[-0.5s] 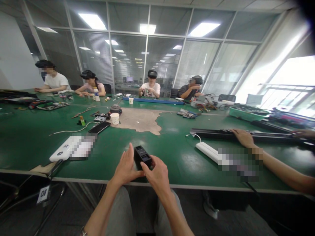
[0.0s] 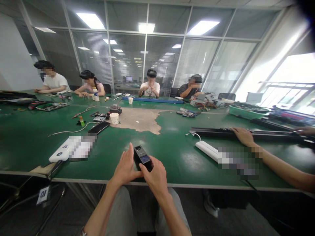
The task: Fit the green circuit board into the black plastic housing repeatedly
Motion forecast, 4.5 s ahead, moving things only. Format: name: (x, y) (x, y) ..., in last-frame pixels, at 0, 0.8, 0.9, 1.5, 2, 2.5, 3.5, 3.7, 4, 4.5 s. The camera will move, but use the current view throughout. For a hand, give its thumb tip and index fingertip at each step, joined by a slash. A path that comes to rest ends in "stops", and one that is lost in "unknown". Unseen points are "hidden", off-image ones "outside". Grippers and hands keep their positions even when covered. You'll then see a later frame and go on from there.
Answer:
black plastic housing: (143, 159) (157, 156) (157, 156) (146, 152) (143, 158) (142, 156) (158, 156) (159, 155) (148, 150) (141, 157)
left hand: (144, 171)/(131, 144) (146, 172)/(134, 147) (145, 172)/(134, 147) (145, 171)/(131, 144) (144, 171)/(131, 143) (144, 170)/(131, 144) (144, 167)/(134, 147) (144, 167)/(135, 148) (145, 170)/(131, 145) (139, 164)/(127, 143)
right hand: (143, 164)/(147, 157) (156, 161)/(166, 153) (157, 161)/(165, 154) (148, 158)/(151, 152) (145, 164)/(147, 157) (142, 164)/(147, 156) (158, 162)/(164, 156) (160, 162)/(164, 156) (149, 157)/(153, 151) (143, 163)/(145, 157)

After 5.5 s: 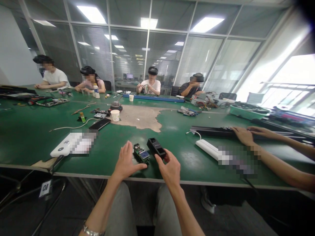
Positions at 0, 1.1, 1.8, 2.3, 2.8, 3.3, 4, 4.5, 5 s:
black plastic housing: (157, 148) (144, 148) (144, 155) (140, 153) (159, 153) (153, 151) (141, 155) (140, 158) (143, 165)
left hand: (145, 165)/(132, 142) (145, 165)/(136, 146) (144, 169)/(132, 141) (143, 169)/(129, 141) (146, 173)/(130, 141) (146, 173)/(130, 141) (145, 173)/(129, 142) (141, 173)/(127, 143) (141, 176)/(131, 145)
right hand: (158, 155)/(162, 150) (146, 152)/(149, 147) (144, 161)/(151, 152) (141, 159)/(146, 152) (160, 158)/(165, 153) (154, 156)/(159, 150) (142, 159)/(145, 154) (141, 165)/(144, 157) (142, 172)/(146, 166)

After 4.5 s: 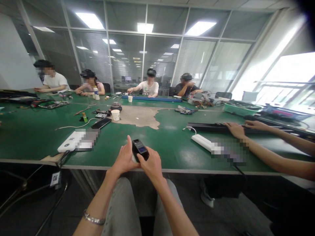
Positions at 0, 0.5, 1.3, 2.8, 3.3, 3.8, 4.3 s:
black plastic housing: (140, 149) (143, 154) (144, 159) (152, 151) (146, 150) (145, 156) (145, 154)
left hand: (141, 163)/(129, 136) (142, 165)/(132, 138) (142, 168)/(135, 142) (146, 165)/(141, 147) (144, 165)/(135, 142) (143, 170)/(136, 142) (140, 163)/(137, 142)
right hand: (141, 155)/(144, 149) (142, 160)/(146, 155) (144, 165)/(147, 160) (153, 156)/(155, 153) (145, 154)/(150, 153) (145, 162)/(149, 161) (145, 160)/(149, 158)

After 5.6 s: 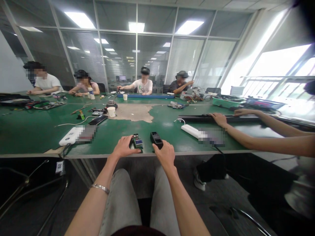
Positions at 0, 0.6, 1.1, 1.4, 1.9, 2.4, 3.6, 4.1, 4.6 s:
black plastic housing: (157, 140) (139, 135) (137, 140) (138, 141) (142, 132) (149, 141) (138, 137) (135, 138) (135, 139)
left hand: (140, 151)/(134, 136) (139, 151)/(134, 135) (137, 153)/(129, 130) (136, 151)/(130, 130) (140, 153)/(133, 133) (140, 152)/(135, 136) (137, 152)/(130, 130) (135, 150)/(130, 131) (133, 148)/(131, 132)
right hand: (155, 144)/(161, 142) (139, 139)/(143, 139) (137, 146)/(141, 145) (135, 146)/(143, 141) (142, 137)/(145, 135) (148, 145)/(156, 141) (138, 142)/(143, 142) (136, 143)/(141, 141) (133, 144)/(139, 143)

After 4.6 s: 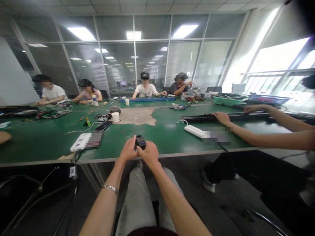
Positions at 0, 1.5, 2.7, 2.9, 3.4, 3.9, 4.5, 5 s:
black plastic housing: (141, 142) (154, 141) (141, 142) (140, 142) (149, 138) (152, 143) (145, 139) (141, 142)
right hand: (139, 146)/(145, 145) (153, 144)/(156, 142) (139, 147)/(144, 144) (139, 145)/(143, 144) (148, 141)/(152, 140) (151, 147)/(158, 141) (144, 141)/(147, 140) (140, 147)/(144, 147)

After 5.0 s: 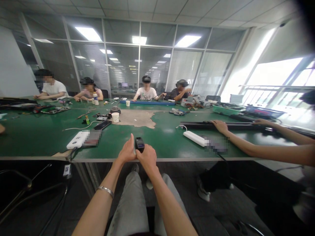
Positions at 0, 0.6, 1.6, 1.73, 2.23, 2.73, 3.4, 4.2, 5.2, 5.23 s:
black plastic housing: (140, 144) (139, 142) (153, 145) (149, 141) (139, 141) (139, 143) (147, 137) (151, 145) (138, 143) (138, 143)
right hand: (139, 149)/(142, 149) (138, 146)/(142, 144) (151, 147)/(155, 145) (149, 144)/(151, 143) (138, 145)/(143, 145) (138, 148)/(143, 147) (145, 142)/(149, 140) (151, 147)/(155, 145) (138, 148)/(143, 148) (138, 148)/(143, 148)

